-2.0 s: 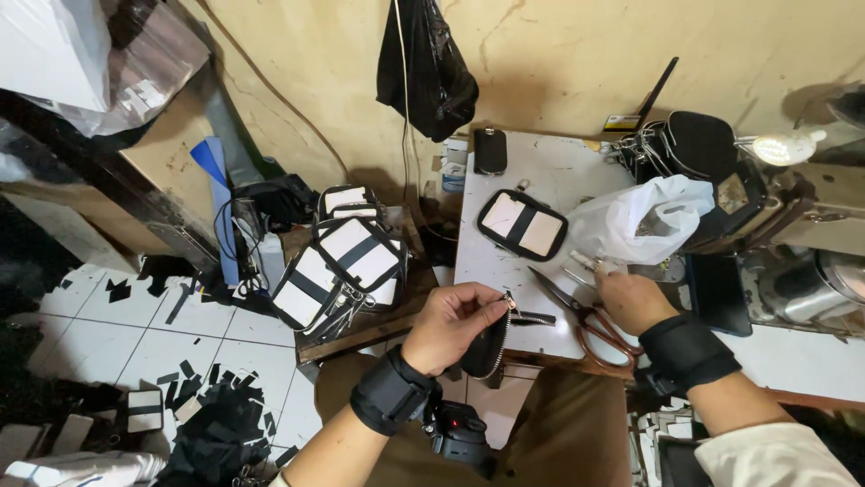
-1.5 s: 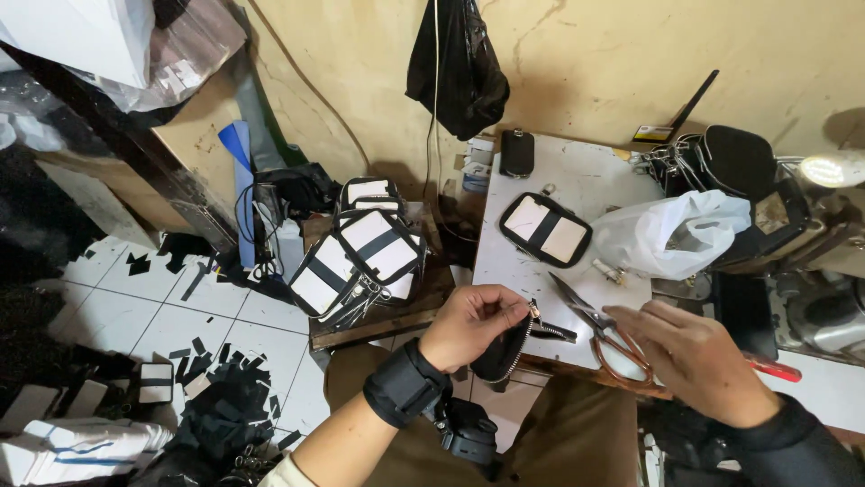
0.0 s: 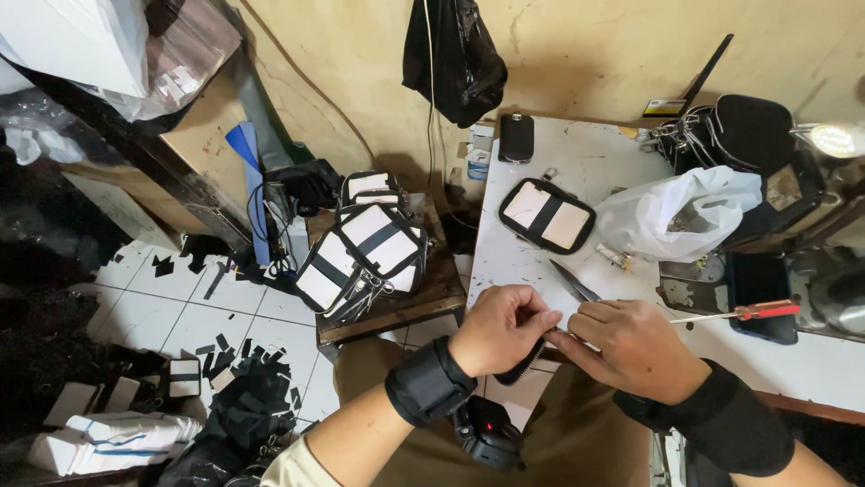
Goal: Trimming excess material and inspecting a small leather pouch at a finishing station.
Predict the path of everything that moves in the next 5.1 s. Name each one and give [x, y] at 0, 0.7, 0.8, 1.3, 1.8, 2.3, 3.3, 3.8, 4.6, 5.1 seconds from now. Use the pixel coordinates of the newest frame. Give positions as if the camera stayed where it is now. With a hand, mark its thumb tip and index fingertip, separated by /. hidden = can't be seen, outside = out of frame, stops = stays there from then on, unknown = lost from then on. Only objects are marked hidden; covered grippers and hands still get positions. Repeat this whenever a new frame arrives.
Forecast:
black leather zipper pouch: [520, 357] [535, 337] [535, 337] [533, 340] [521, 320] stops
red-handled screwdriver: [733, 314] [709, 320] [712, 321] [714, 329] [706, 348] [699, 348] [702, 351] [699, 353] [693, 352] [691, 350]
left hand: [558, 314]/[541, 328] [553, 309]/[544, 314] [553, 309]/[541, 312] [557, 315]/[548, 304] [539, 292]/[531, 302] [550, 342]/[537, 301] [542, 341]/[530, 298] [543, 336]/[530, 309] [540, 334]/[532, 295] [528, 311]/[530, 297]
right hand: [555, 336]/[585, 342] [553, 335]/[590, 340] [550, 340]/[587, 346] [549, 347]/[581, 350] [532, 379]/[563, 381] [534, 378]/[561, 374] stops

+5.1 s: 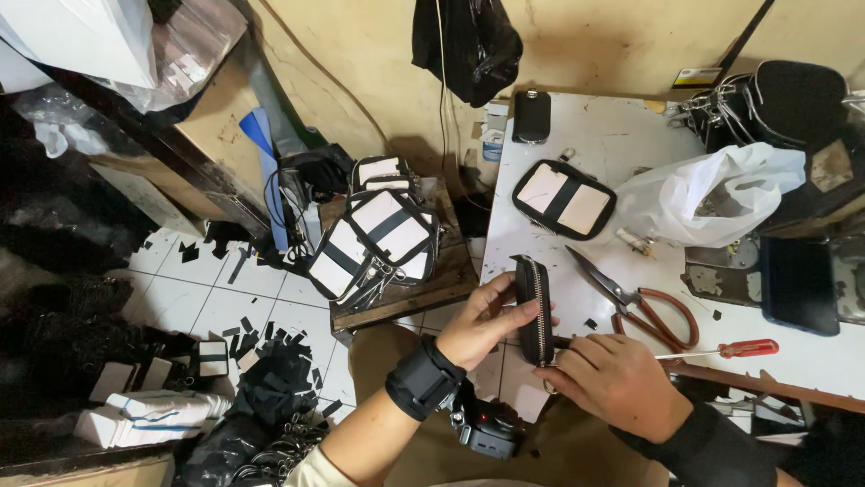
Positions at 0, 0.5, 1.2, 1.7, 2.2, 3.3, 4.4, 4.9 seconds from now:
black leather zipper pouch: [534, 311] [535, 312] [537, 310] [536, 312] [538, 313] [551, 309] [551, 340] [559, 341]
red-handled screwdriver: [716, 352] [709, 346] [717, 350] [715, 355] [712, 354] [695, 363] [739, 347] [735, 348]
left hand: [537, 306]/[541, 290] [536, 303]/[538, 276] [542, 322]/[541, 270] [543, 325]/[539, 274] [542, 334]/[546, 271] [532, 271]/[539, 301] [542, 361]/[563, 311] [582, 388]/[577, 329]
right hand: [537, 374]/[567, 369] [534, 374]/[573, 370] [535, 376]/[571, 374] [537, 376]/[574, 378] [536, 377]/[569, 378] [555, 367]/[583, 369] [564, 349]/[607, 361] [571, 330]/[604, 343]

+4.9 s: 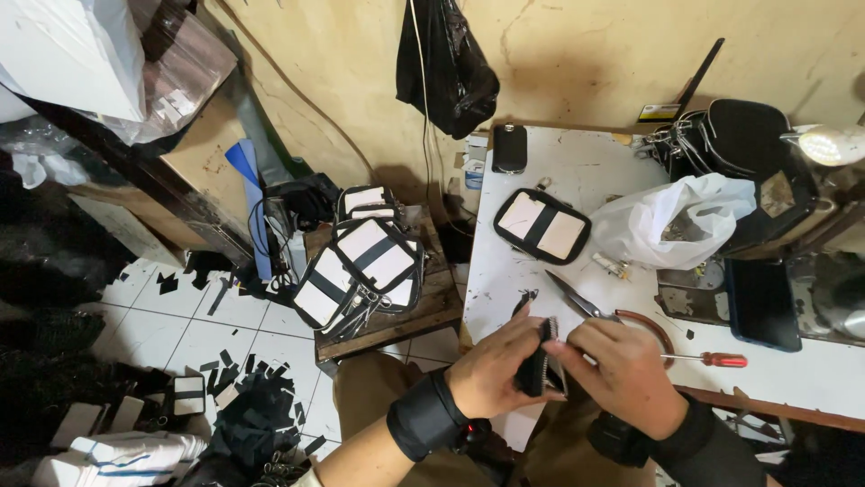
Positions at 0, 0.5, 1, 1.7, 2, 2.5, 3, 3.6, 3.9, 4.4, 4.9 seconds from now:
black leather zipper pouch: [539, 358] [510, 320] [509, 328] [522, 326] [527, 322] [516, 324] [517, 328] [516, 337] [519, 347] [519, 357] [517, 358]
red-handled screwdriver: [699, 357] [736, 342] [739, 342] hidden hidden hidden hidden hidden hidden [683, 350] [706, 325]
left hand: [563, 403]/[556, 346] [545, 366]/[523, 299] [547, 371]/[518, 299] [536, 331]/[533, 321] [523, 329]/[528, 327] [533, 325]/[524, 298] [539, 327]/[535, 310] [532, 314]/[531, 309] [533, 317]/[526, 300] [537, 329]/[536, 312] [535, 332]/[536, 313]
right hand: [550, 347]/[581, 358] [565, 298]/[592, 317] [577, 294]/[574, 296] [546, 320]/[543, 338] [551, 312]/[544, 329] [540, 305]/[528, 317] [546, 298]/[541, 317] [551, 286]/[537, 297] [549, 310]/[535, 319] [544, 314]/[538, 316] [547, 312]/[536, 305]

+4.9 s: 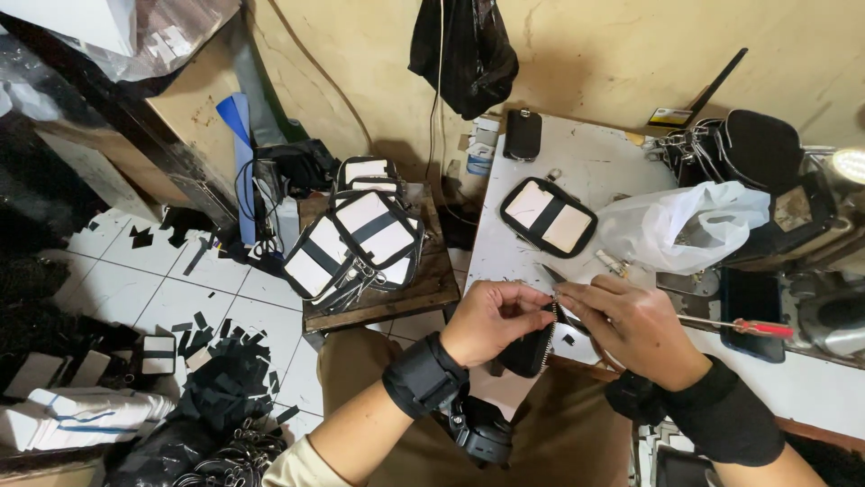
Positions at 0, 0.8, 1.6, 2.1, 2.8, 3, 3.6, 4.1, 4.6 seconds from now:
red-handled screwdriver: [730, 325] [747, 296] [755, 286] [750, 334] [657, 356] [664, 352] [664, 349] [654, 349] [648, 346]
left hand: [549, 320]/[550, 302] [551, 324]/[552, 307] [553, 327]/[554, 311] [546, 309]/[549, 310] [544, 313]/[541, 320] [546, 313]/[541, 323] [545, 315]/[541, 325] [547, 319]/[544, 326] [548, 321]/[545, 332]
right hand: [568, 301]/[556, 293] [595, 303]/[553, 298] [595, 310]/[555, 306] [582, 319]/[577, 294] [569, 333]/[570, 313] stops

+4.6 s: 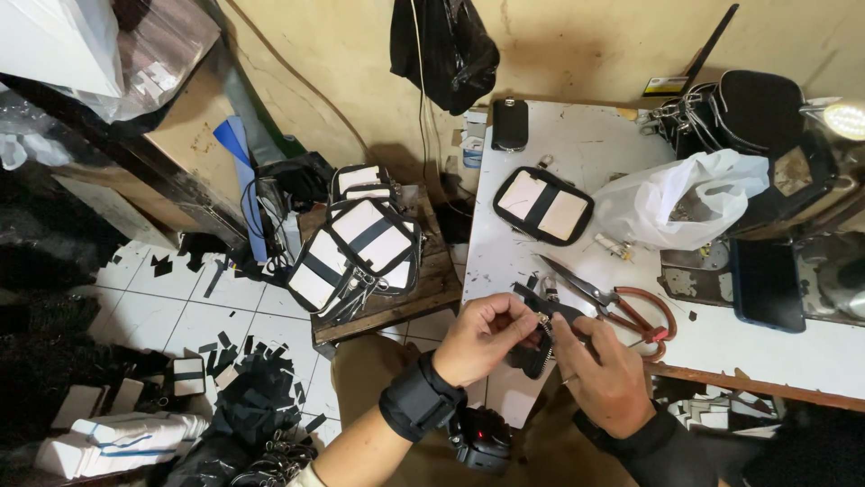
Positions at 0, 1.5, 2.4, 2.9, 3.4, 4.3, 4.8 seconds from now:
black leather zipper pouch: [534, 344] [543, 329] [550, 327] [520, 346] [516, 353] [522, 353] [531, 323]
red-handled screwdriver: [643, 338] [636, 348] [636, 347] [678, 347] [736, 325] [740, 324] [756, 309]
left hand: [536, 320]/[534, 331] [536, 318]/[537, 323] [542, 334]/[537, 323] [531, 313]/[534, 308] [535, 323]/[538, 319] [539, 317]/[539, 323] [538, 272]/[531, 288]
right hand: [560, 333]/[558, 313] [550, 339]/[552, 336] [554, 335]/[558, 331] [589, 318]/[581, 329] [556, 328]/[557, 327] [542, 339]/[569, 345] [537, 325]/[567, 335]

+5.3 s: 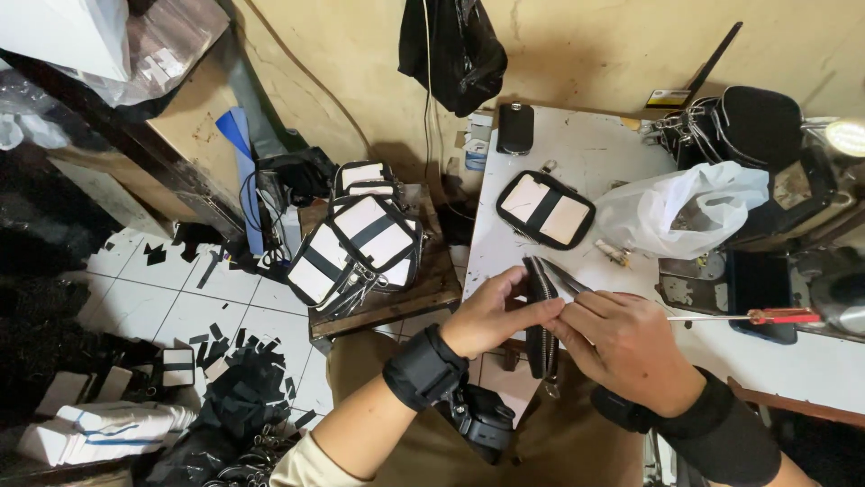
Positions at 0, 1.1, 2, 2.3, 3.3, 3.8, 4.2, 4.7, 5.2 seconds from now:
black leather zipper pouch: [542, 319] [518, 297] [536, 308] [512, 285] [506, 280] [515, 290] [521, 297] [516, 289] [510, 281]
red-handled screwdriver: [745, 317] [694, 305] [681, 322] [691, 341] [665, 335] [656, 326] [649, 305] [670, 323] [690, 321]
left hand: [557, 302]/[552, 296] [542, 289]/[538, 292] [569, 323]/[553, 301] [539, 281]/[520, 282] [531, 275]/[517, 272] [539, 285]/[530, 289] [543, 288]/[529, 293] [540, 275]/[526, 283] [531, 275]/[517, 261]
right hand: [551, 319]/[571, 333] [581, 324]/[566, 333] [552, 335]/[566, 313] [572, 321]/[581, 328] [566, 334]/[552, 323] [579, 333]/[550, 321] [579, 345]/[544, 345] [574, 340]/[570, 309] [577, 320]/[552, 279]

